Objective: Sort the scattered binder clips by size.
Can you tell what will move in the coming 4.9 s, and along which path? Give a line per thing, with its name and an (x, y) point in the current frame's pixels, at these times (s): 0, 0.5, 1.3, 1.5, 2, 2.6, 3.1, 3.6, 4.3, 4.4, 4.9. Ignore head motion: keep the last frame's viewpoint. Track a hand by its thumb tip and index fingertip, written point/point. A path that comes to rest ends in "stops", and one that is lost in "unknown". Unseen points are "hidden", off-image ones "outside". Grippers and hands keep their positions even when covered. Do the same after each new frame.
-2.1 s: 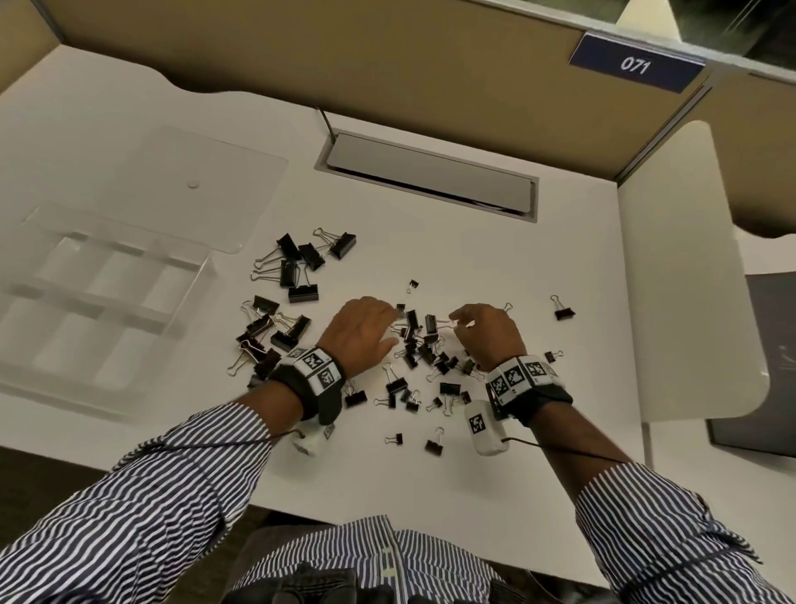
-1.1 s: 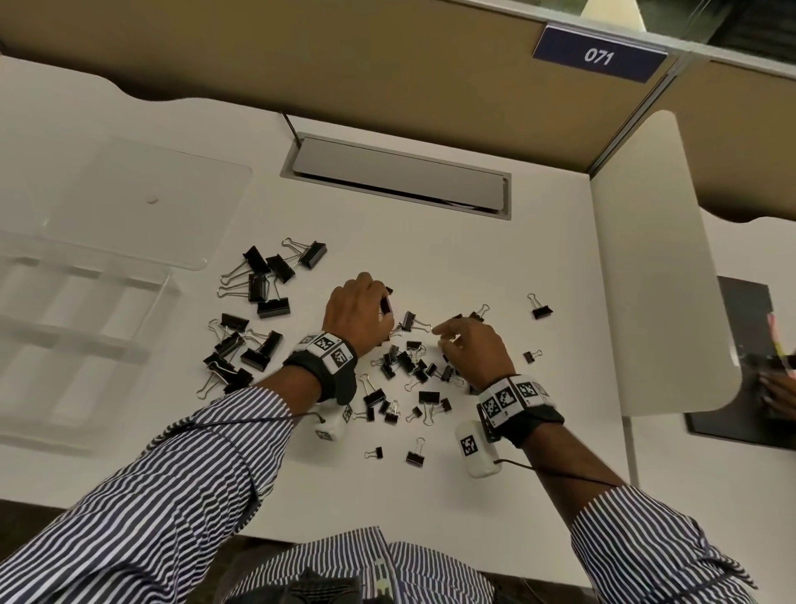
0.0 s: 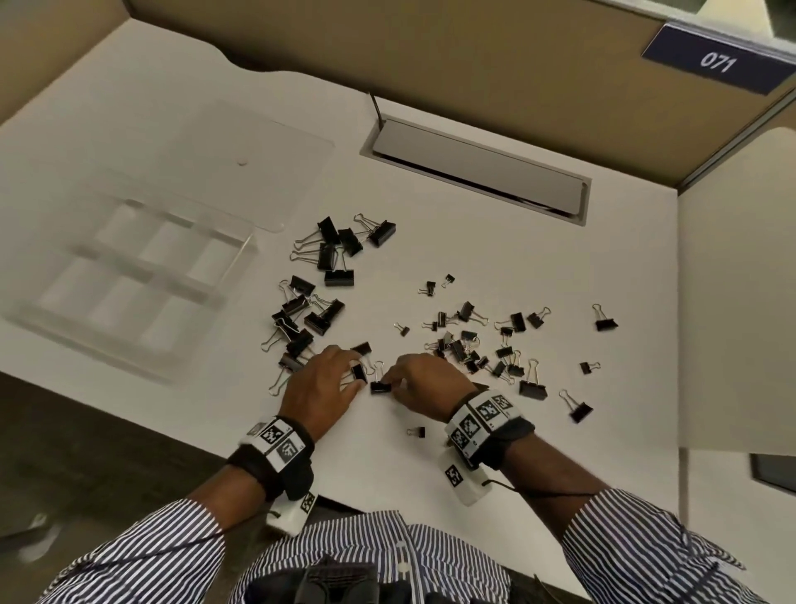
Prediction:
medium black binder clip: (466, 311) (466, 311) (466, 311) (466, 311) (523, 314) (472, 313) (378, 348) (359, 377) (354, 378) (354, 377) hidden
medium black binder clip: (606, 324) (606, 324) (606, 324) (606, 324) (608, 319) (569, 351) (496, 372) (382, 378) (393, 385) stops
left hand: (362, 386)/(359, 360) (363, 366)/(361, 348) (500, 322)/(489, 303) (524, 324)/(513, 301) (526, 320)/(516, 304) (478, 326)/(474, 305) (387, 363)/(383, 339) (354, 398)/(357, 360) (352, 382)/(355, 352) (364, 383)/(367, 353) (402, 376)/(437, 372)
right hand: (395, 384)/(383, 378) (460, 321)/(449, 312) (542, 308)/(537, 301) (597, 312)/(593, 308) (607, 319)/(607, 316) (550, 356)/(557, 350) (483, 380)/(486, 369) (383, 384)/(376, 368) (419, 355)/(405, 336) (428, 354)/(414, 336) (476, 379)/(466, 369)

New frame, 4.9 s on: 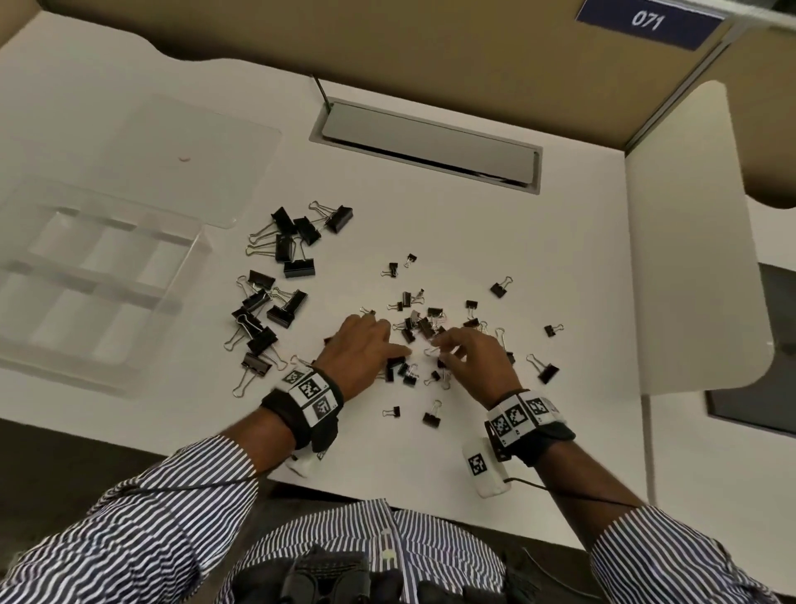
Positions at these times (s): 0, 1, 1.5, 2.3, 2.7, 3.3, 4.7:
medium black binder clip: (501, 356) (501, 356) (497, 353) (475, 324) (446, 325) (382, 326) hidden
left hand: (372, 359)/(406, 350) (393, 346)/(395, 337) (435, 334)/(417, 313) (376, 307)/(372, 306) (338, 337)/(338, 334) (335, 317)/(337, 303) (410, 337)/(420, 312)
right hand: (444, 352)/(433, 344) (509, 337)/(498, 328) (485, 350)/(509, 343) (472, 326)/(488, 322) (438, 324)/(452, 322) (378, 340)/(377, 317) (519, 343)/(518, 327)

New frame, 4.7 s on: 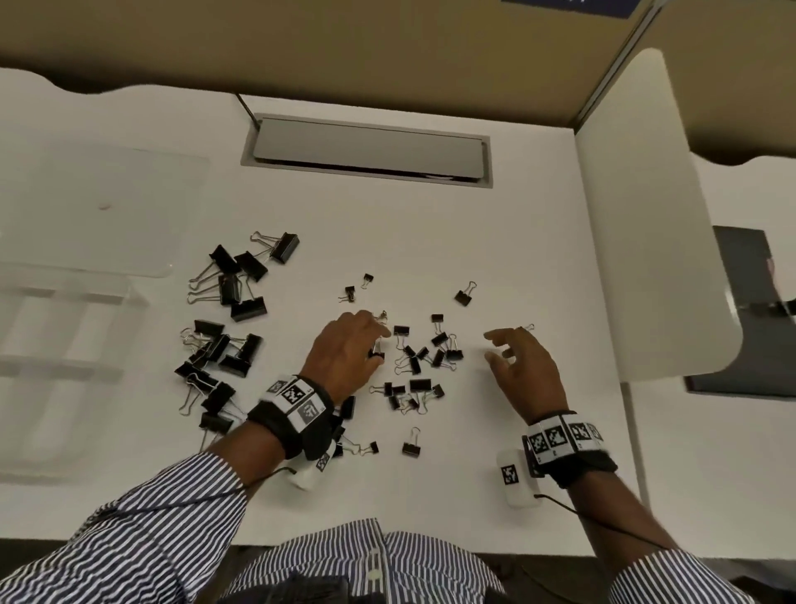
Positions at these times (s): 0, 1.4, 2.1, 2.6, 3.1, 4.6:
medium black binder clip: (524, 378) (524, 378) (524, 378) (524, 378) (524, 378) (335, 352)
left hand: (377, 365)/(384, 338) (334, 406)/(337, 387) (350, 393)/(345, 368) (379, 369)/(366, 322) (430, 326)/(422, 287) (300, 363)/(300, 342)
right hand: (490, 354)/(486, 338) (407, 394)/(405, 396) (385, 369)/(381, 367) (415, 315)/(409, 320) (520, 331)/(519, 307) (334, 364)/(330, 346)

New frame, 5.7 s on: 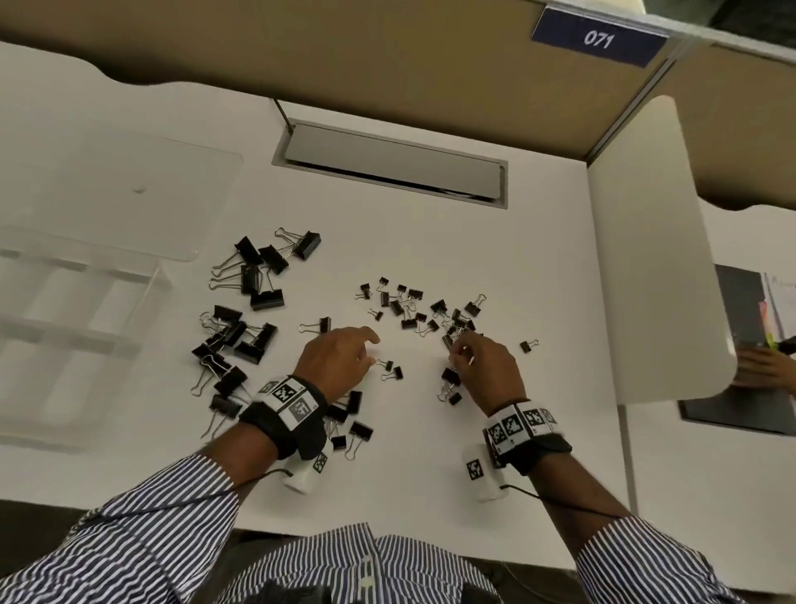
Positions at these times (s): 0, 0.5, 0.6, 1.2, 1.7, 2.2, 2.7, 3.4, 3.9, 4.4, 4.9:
medium black binder clip: (450, 376) (442, 372) (434, 366) (330, 329) stops
small black binder clip: hidden hidden hidden hidden hidden hidden (390, 302) (390, 302) (364, 288) (301, 343) (319, 353)
small black binder clip: (473, 309) (473, 309) (473, 309) (473, 309) (473, 309) (473, 309) (473, 309) (456, 300) (430, 315) (345, 336) (347, 345)
left hand: (372, 355)/(376, 339) (361, 358)/(365, 342) (351, 359)/(355, 345) (299, 363)/(306, 341) (324, 354)/(326, 305) (399, 341)/(394, 286) (367, 307)/(365, 281) (376, 307)/(376, 286) (364, 301)/(357, 287) (308, 354)/(296, 341) (317, 367)/(313, 350)
right hand: (453, 354)/(453, 356) (434, 375)/(443, 365) (428, 374)/(433, 362) (341, 341)/(327, 313) (375, 350)/(382, 318) (464, 339)/(477, 304) (483, 314)/(472, 298) (459, 310)/(462, 299) (431, 327)/(436, 314) (345, 347)/(351, 335) (344, 358)/(351, 347)

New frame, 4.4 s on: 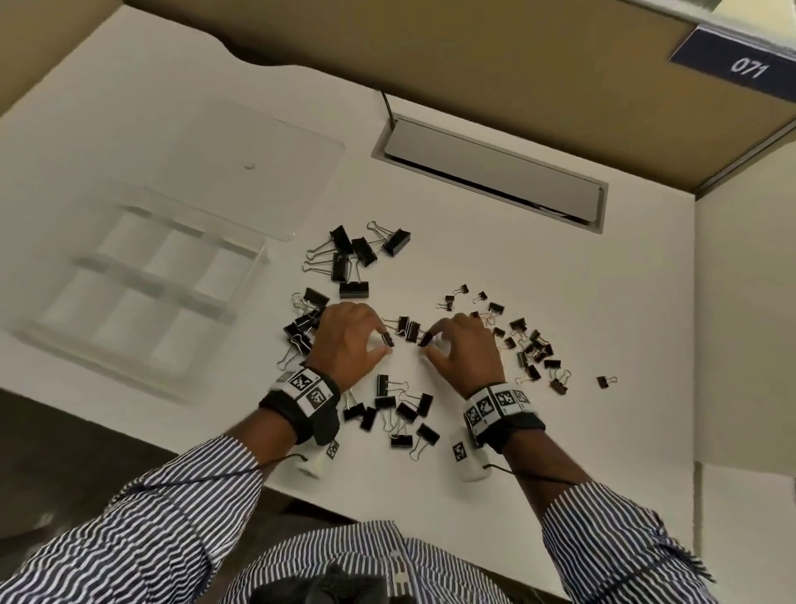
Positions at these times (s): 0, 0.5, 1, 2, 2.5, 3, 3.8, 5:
small black binder clip: (387, 339) (400, 351) (396, 360) (392, 353) (397, 332) hidden hidden hidden
small black binder clip: (425, 339) (426, 348) (434, 362) (420, 345) (410, 331) hidden hidden hidden
left hand: (390, 351)/(382, 336) (395, 364)/(394, 347) (395, 367)/(393, 351) (390, 363)/(391, 346) (391, 344)/(395, 321) (469, 336)/(466, 317) (489, 316)/(480, 309) (401, 314)/(406, 304)
right hand: (425, 350)/(432, 339) (422, 360)/(430, 350) (434, 373)/(439, 363) (421, 358)/(422, 345) (418, 340)/(415, 320) (528, 334)/(523, 326) (513, 312)/(497, 300) (422, 332)/(430, 321)

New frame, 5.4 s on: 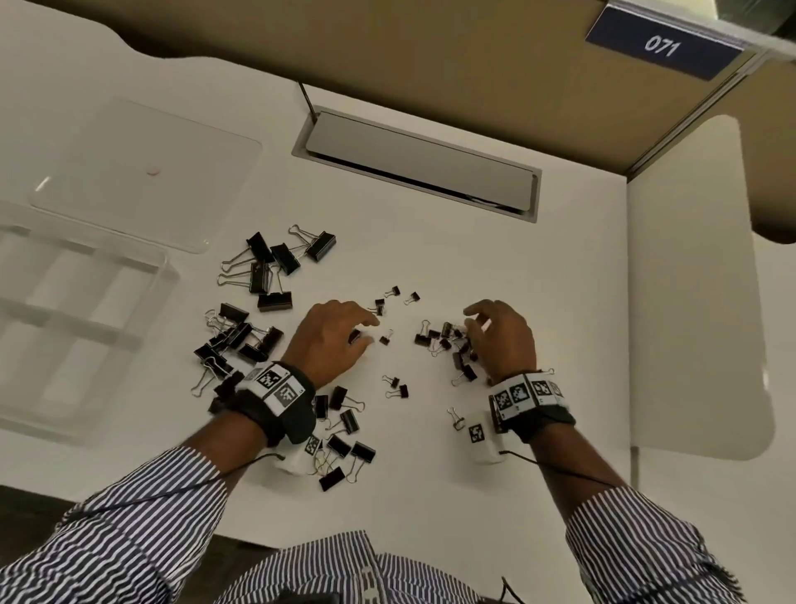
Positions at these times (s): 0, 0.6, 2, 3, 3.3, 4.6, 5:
small black binder clip: (539, 375) (539, 375) (539, 375) (539, 375) hidden (514, 372) (514, 368)
small black binder clip: hidden hidden hidden hidden hidden (442, 368) (381, 373)
left hand: (369, 338)/(373, 325) (426, 346)/(422, 334) (310, 371)/(313, 344) (334, 380)/(324, 319) (391, 380)/(399, 369) (444, 380)/(434, 368) (384, 384)/(376, 368)
right hand: (468, 321)/(464, 314) (496, 323)/(485, 317) (460, 332)/(454, 327) (408, 346)/(403, 337) (501, 376)/(495, 368) (526, 377)/(531, 380) (511, 378)/(515, 366)

